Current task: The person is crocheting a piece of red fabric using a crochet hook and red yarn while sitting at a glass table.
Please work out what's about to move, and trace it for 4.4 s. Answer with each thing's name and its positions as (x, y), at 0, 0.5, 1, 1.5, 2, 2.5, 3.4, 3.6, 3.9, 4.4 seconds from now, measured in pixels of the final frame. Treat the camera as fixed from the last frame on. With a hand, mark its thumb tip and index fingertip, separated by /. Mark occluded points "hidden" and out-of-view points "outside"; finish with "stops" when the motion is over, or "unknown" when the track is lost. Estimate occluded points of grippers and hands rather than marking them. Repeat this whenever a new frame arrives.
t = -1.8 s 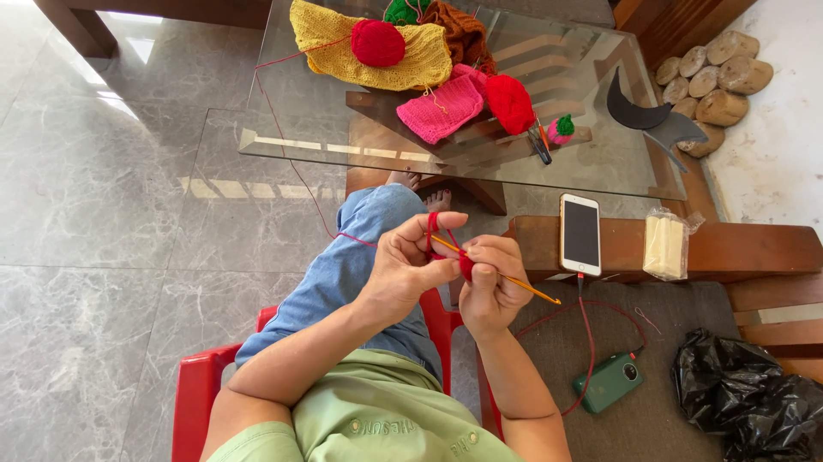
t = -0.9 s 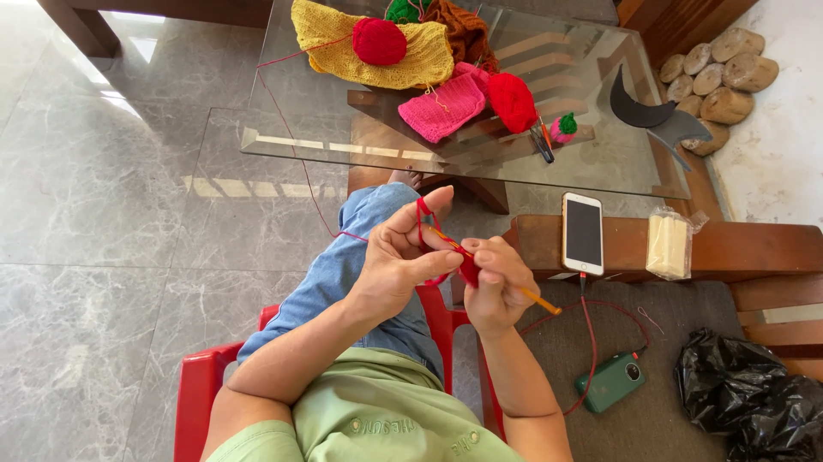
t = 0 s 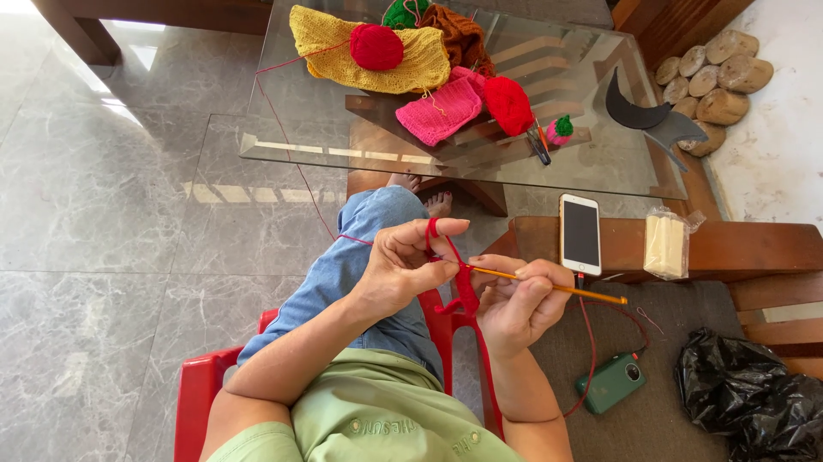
orange crochet hook: (543, 284) (508, 274) (552, 265) (519, 267) (527, 271) (522, 299) (531, 297) (535, 299) (542, 292) (519, 281)
red crochet piece with working yarn: (465, 287) (474, 284) (514, 289) (493, 291) (499, 296) (487, 288) (471, 271) (465, 277) (449, 290) (482, 273)
left hand: (459, 270)/(461, 222) (470, 273)/(462, 212) (440, 254)/(407, 269) (438, 233)/(436, 184) (400, 251)/(429, 222) (483, 284)/(421, 177) (465, 271)/(427, 175) (463, 275)/(441, 182) (451, 281)/(456, 197) (477, 270)/(445, 195)
right hand: (550, 284)/(530, 279) (512, 269)/(504, 263) (571, 256)/(548, 259) (533, 256)/(512, 265) (544, 260)/(520, 269) (509, 292)/(501, 281) (532, 299)/(508, 281) (541, 303)/(515, 286) (552, 297)/(523, 287) (516, 278)/(504, 270)

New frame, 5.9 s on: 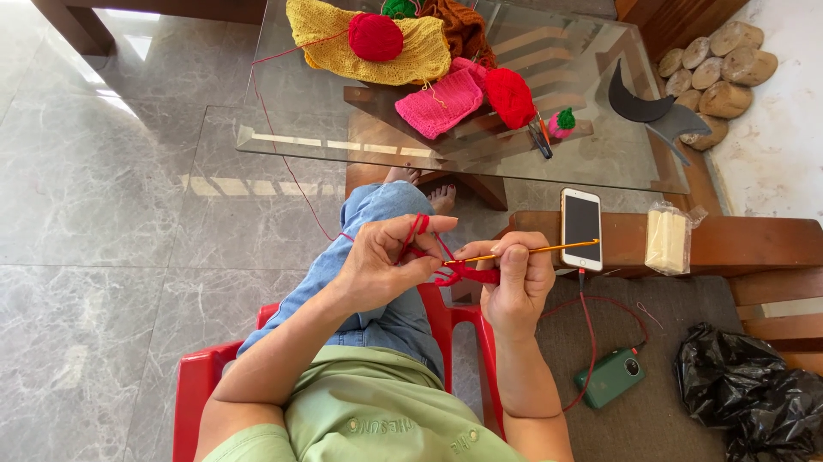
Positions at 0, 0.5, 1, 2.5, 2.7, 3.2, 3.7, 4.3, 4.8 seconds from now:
orange crochet hook: (522, 253) (515, 266) (524, 245) (496, 293) (476, 280) (524, 292) (510, 257) (511, 255) (524, 263)
red crochet piece with working yarn: (476, 273) (467, 270) (473, 272) (460, 262) (453, 248) (474, 268) (463, 271) (478, 283) (486, 278)
left hand: (438, 265)/(452, 227) (434, 262)/(451, 233) (450, 274)/(458, 221) (444, 251)/(454, 216) (457, 250)/(452, 200) (449, 261)/(446, 211) (452, 266)/(451, 233) (433, 254)/(422, 265) (475, 289)/(442, 167)
right hand: (523, 248)/(502, 251) (501, 257)/(487, 260) (534, 239)/(515, 244) (473, 278)/(470, 265) (463, 273)/(465, 255) (520, 291)/(500, 273) (527, 255)/(503, 256) (529, 243)/(507, 251) (544, 262)/(517, 259)

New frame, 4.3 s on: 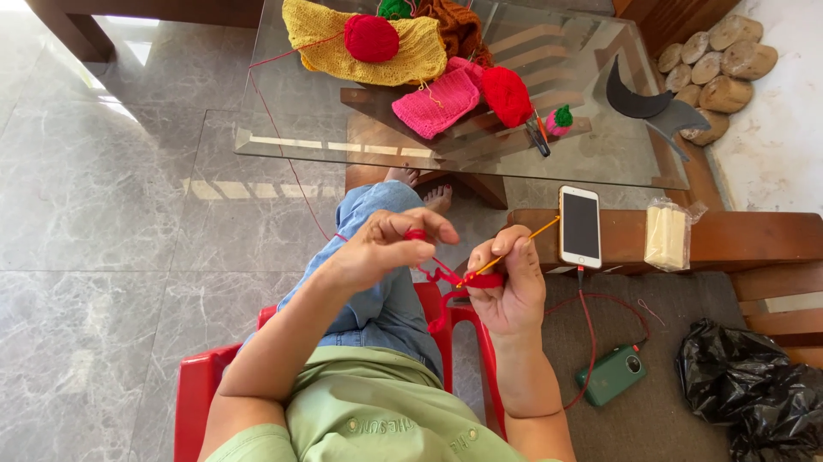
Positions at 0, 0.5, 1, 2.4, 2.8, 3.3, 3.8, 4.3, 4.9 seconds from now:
orange crochet hook: (509, 253) (522, 261) (521, 278) (544, 306) (532, 272) (512, 264) (488, 274) (522, 289) (530, 302)
red crochet piece with working yarn: (476, 281) (483, 276) (477, 278) (472, 294) (477, 286) (474, 267) (467, 267) (458, 259) (464, 269)
left hand: (430, 253)/(419, 264) (471, 287)/(437, 166) (467, 287)/(454, 188) (463, 283)/(467, 222) (462, 286)/(465, 212) (474, 278)/(456, 198) (462, 265)/(443, 193) (451, 258)/(437, 198) (457, 272)/(456, 218)
right hand: (527, 241)/(505, 249) (543, 259)/(516, 257) (537, 282)/(512, 270) (543, 290)/(526, 289) (543, 274)/(518, 270) (525, 269)/(502, 258) (487, 282)/(473, 262) (520, 289)/(499, 271) (532, 305)/(509, 286)

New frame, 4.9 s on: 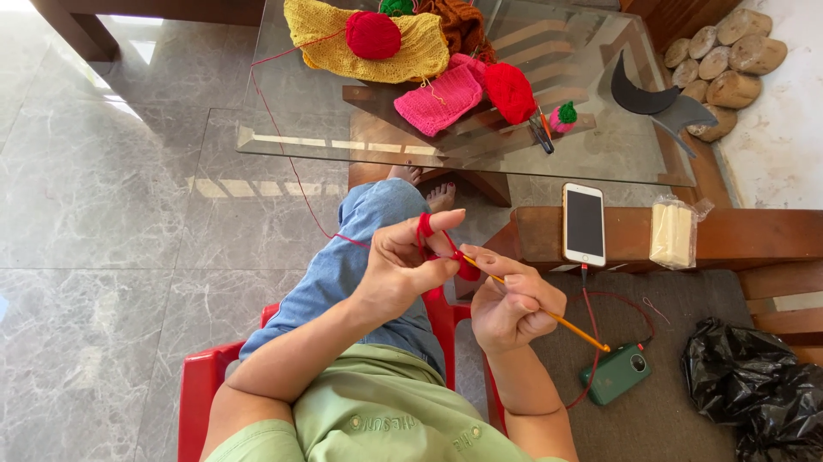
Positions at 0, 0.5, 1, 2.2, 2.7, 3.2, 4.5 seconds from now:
orange crochet hook: (532, 302) (535, 312) (523, 324) (516, 319) (545, 320) (519, 269) (523, 254)
red crochet piece with working yarn: (465, 268) (457, 281) (450, 283) (463, 272) (456, 289) (478, 262) (483, 265)
left hand: (459, 271)/(457, 217) (454, 275)/(459, 215) (448, 275)/(456, 220) (460, 265)/(455, 214) (455, 277)/(465, 230) (479, 263)/(466, 217) (466, 269)/(459, 193)
right hand: (534, 305)/(511, 286) (538, 318)/(516, 296) (520, 331)/(508, 305) (509, 326)/(496, 299) (546, 332)/(525, 309) (530, 271)/(510, 266) (542, 256)/(518, 244)

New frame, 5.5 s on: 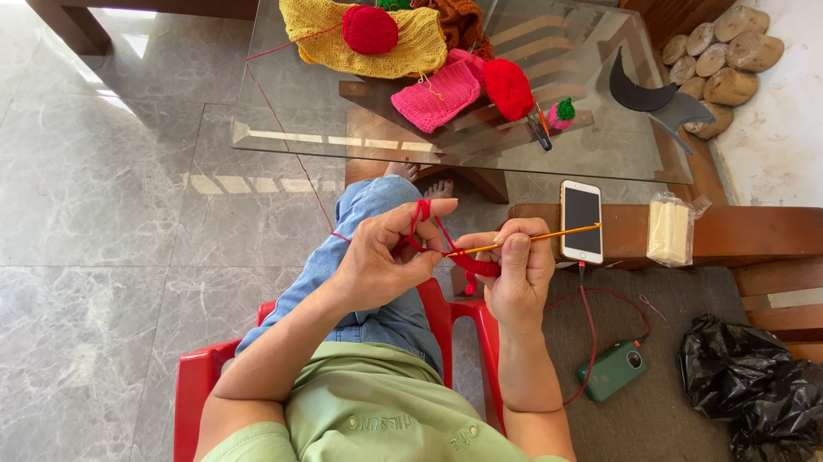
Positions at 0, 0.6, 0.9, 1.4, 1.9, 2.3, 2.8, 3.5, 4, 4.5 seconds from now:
orange crochet hook: (522, 240) (525, 245) (523, 264) (482, 274) (532, 275) (496, 263) (499, 266) (477, 271) (521, 302) (536, 280)
red crochet piece with working yarn: (476, 266) (475, 265) (472, 263) (458, 253) (474, 271) (467, 262) (472, 268) (455, 254) (462, 278) (449, 278)
left hand: (436, 258)/(451, 210) (434, 255)/(451, 218) (439, 252)/(450, 222) (455, 254)/(451, 195) (444, 250)/(445, 213) (458, 257)/(457, 216) (472, 264)/(447, 172) (461, 264)/(443, 183) (453, 262)/(449, 205) (449, 273)/(460, 229)
right hand: (521, 234)/(506, 240) (521, 239)/(506, 241) (507, 254)/(495, 253) (475, 282)/(472, 258) (538, 270)/(519, 270) (501, 261)/(484, 257) (500, 262)/(485, 254) (465, 273)/(461, 261) (515, 295)/(501, 280) (525, 268)/(512, 272)

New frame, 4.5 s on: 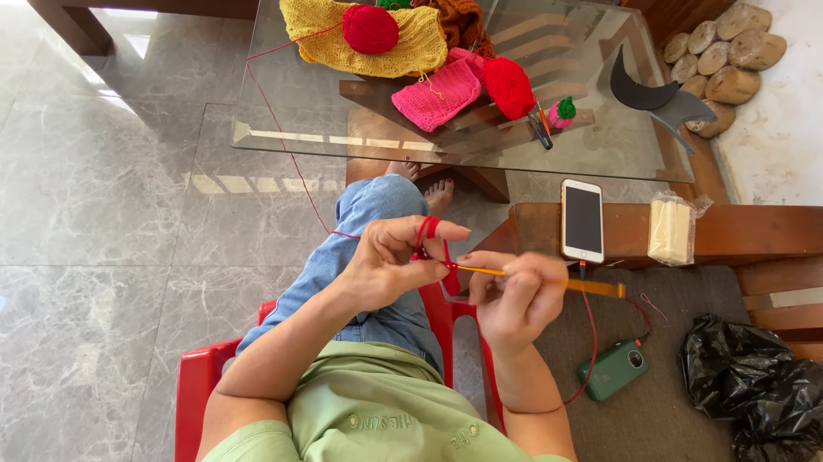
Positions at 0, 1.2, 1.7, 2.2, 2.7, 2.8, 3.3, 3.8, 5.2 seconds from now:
orange crochet hook: (538, 278) (529, 271) (504, 262) (519, 258) (506, 281) (489, 283) (519, 284) (531, 299) (511, 266)
red crochet piece with working yarn: (450, 277) (501, 296) (482, 289) (486, 280) (477, 273) (470, 258) (467, 269) (449, 282) (476, 263)
left hand: (450, 272)/(461, 228) (398, 243)/(432, 224) (437, 255)/(426, 162) (424, 305)/(448, 177) (470, 257)/(428, 161) (469, 257)/(425, 162) (457, 256)/(414, 158) (448, 265)/(442, 177) (476, 264)/(456, 204)
right hand: (527, 267)/(513, 271) (544, 261)/(517, 272) (515, 253)/(495, 264) (530, 255)/(505, 258) (494, 274)/(485, 258) (482, 278)/(479, 262) (516, 286)/(502, 267) (531, 305)/(511, 286) (524, 276)/(506, 264)

